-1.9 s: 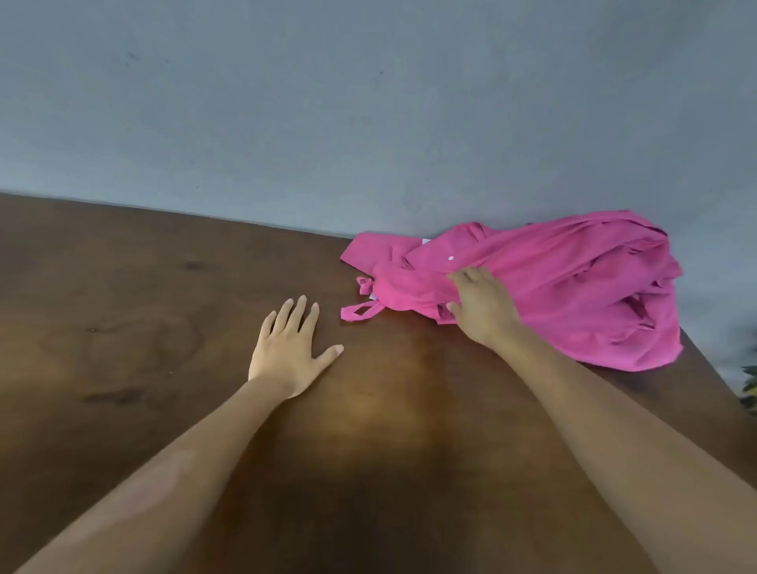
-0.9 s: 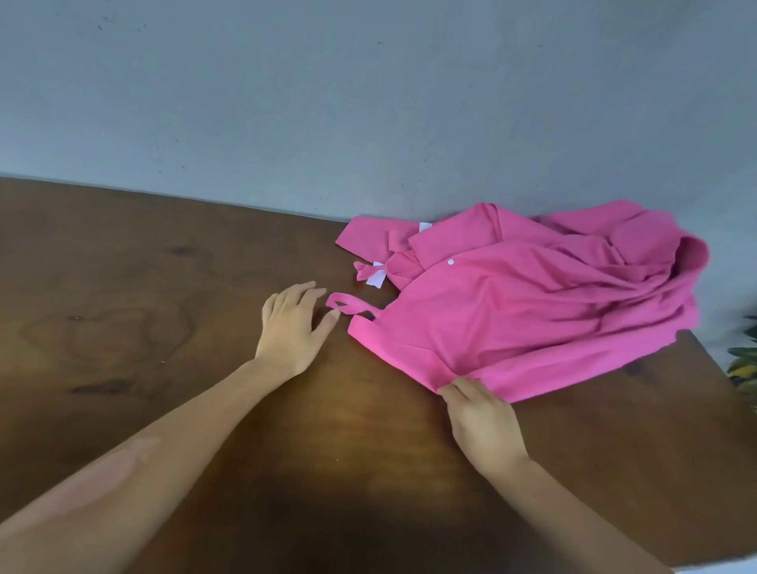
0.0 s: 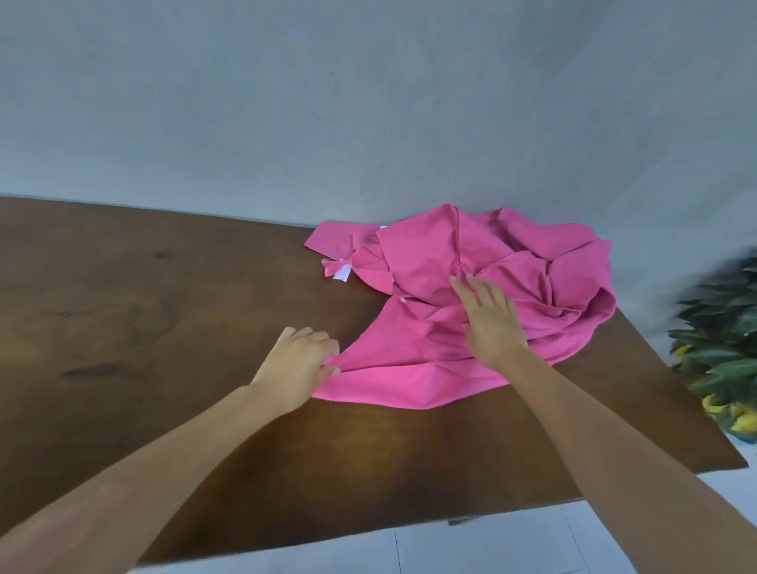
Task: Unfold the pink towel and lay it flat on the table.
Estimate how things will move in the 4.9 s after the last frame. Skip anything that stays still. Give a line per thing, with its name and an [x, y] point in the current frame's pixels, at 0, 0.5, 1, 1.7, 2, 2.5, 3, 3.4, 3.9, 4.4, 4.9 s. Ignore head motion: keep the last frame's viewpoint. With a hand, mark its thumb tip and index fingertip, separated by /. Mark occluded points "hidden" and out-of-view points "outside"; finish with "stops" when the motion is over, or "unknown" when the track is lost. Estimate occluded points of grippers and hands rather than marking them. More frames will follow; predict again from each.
pink towel: [467, 325] [526, 357] [514, 441] outside outside outside hidden hidden hidden hidden outside
left hand: [339, 365]/[329, 363] [258, 515]/[260, 511] outside outside outside outside unknown
right hand: [474, 329]/[458, 284] [523, 432]/[497, 410] [581, 568]/[545, 514] outside outside outside outside unknown

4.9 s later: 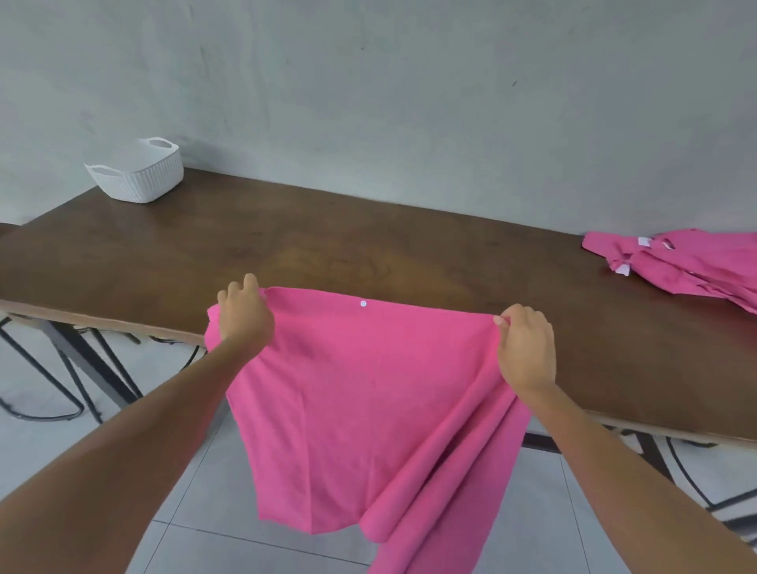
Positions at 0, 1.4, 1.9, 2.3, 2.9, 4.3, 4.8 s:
pink towel: [373, 414] [343, 261] [342, 252] [319, 256] [310, 273] [363, 307] [369, 308]
left hand: [253, 296]/[252, 297] [277, 198]/[277, 199] [278, 190]/[278, 184] [277, 173]/[272, 163] [238, 251]/[218, 238] [377, 286]/[374, 264] [376, 287]/[373, 266]
right hand: [508, 320]/[511, 329] [414, 220]/[421, 222] [423, 212]/[418, 206] [380, 217]/[385, 213] [342, 242]/[362, 231] [567, 318]/[575, 325] [521, 344]/[518, 342]

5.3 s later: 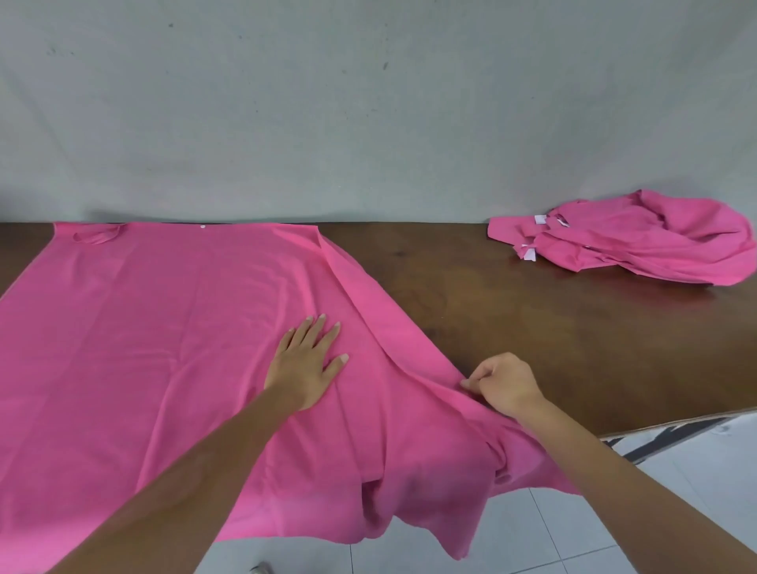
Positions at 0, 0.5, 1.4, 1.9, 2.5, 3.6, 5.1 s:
pink towel: [237, 385] [242, 376] [261, 372] [264, 371] [285, 360] [318, 340] [467, 337]
left hand: [344, 351]/[335, 319] [343, 351]/[335, 320] [344, 352]/[335, 321] [344, 353]/[336, 321] [344, 353]/[337, 322] [443, 362]/[432, 353] [540, 311]/[528, 285]
right hand: [461, 387]/[467, 393] [438, 357]/[441, 359] [499, 299]/[505, 304] [524, 296]/[524, 296] [555, 207]/[556, 216] [510, 335]/[514, 332] [553, 247]/[547, 244]

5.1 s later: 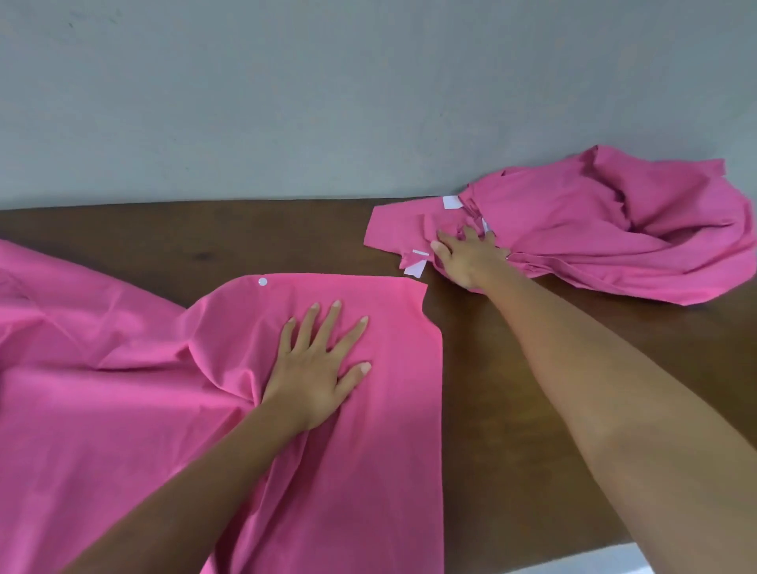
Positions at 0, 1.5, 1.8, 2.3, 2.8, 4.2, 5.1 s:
pink towel: [213, 420] [217, 421] [206, 414] [285, 356] [321, 314] [231, 420] [61, 531]
crumpled pink cloth bundle: [591, 227] [668, 308] stops
left hand: [364, 361]/[362, 315] [302, 323]/[295, 294] [295, 327]/[279, 284] [327, 270]/[323, 236] [336, 234]/[333, 199] [331, 513]/[321, 439] outside/[9, 548]
right hand: [438, 241]/[441, 232] [375, 342]/[400, 313] [380, 313]/[414, 290] [418, 264]/[442, 243] [427, 220]/[444, 202] [487, 480]/[508, 424] [322, 515]/[353, 450]

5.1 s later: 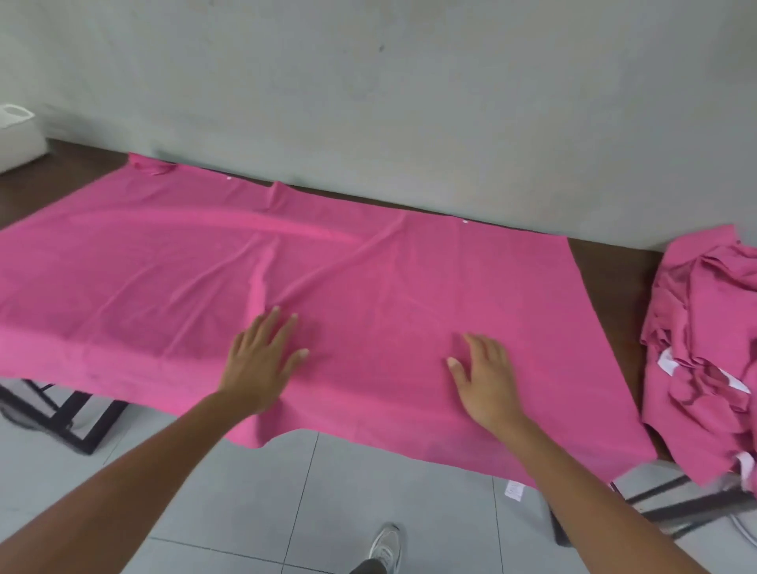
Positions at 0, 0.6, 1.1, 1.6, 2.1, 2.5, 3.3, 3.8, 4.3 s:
pink towel: [325, 314] [306, 319] [293, 300] [268, 300] [249, 289] [236, 288] [211, 279] [205, 282] [216, 295]
left hand: [304, 351]/[293, 319] [209, 334]/[205, 307] [178, 285]/[171, 267] [129, 269]/[117, 253] [117, 220]/[108, 208] [147, 195]/[149, 184] [135, 197]/[138, 181] [32, 275]/[25, 255] [62, 282]/[60, 255]
right hand: [453, 357]/[468, 343] [384, 350]/[401, 324] [317, 290]/[331, 274] [260, 266]/[271, 244] [231, 238]/[244, 220] [215, 224]/[237, 204] [218, 240]/[244, 224] [201, 303]/[240, 289] [222, 335]/[275, 316]

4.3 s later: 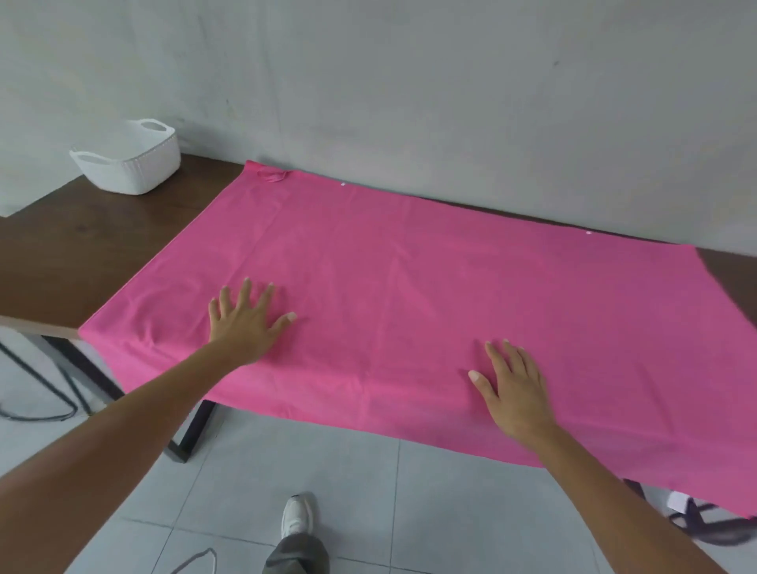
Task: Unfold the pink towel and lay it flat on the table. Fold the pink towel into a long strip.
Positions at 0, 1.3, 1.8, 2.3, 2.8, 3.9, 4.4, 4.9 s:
pink towel: [426, 320] [527, 306] [554, 312] [611, 335] [636, 354] [627, 322] [557, 309] [507, 307]
left hand: [291, 311]/[269, 281] [618, 295]/[615, 273] [619, 285]/[610, 266] [742, 327]/[750, 321] [756, 330]/outside [733, 305]/[729, 298] [658, 286]/[657, 275] [596, 272]/[596, 263]
right hand: [478, 366]/[491, 341] [744, 383]/outside [744, 381]/outside outside outside outside outside outside

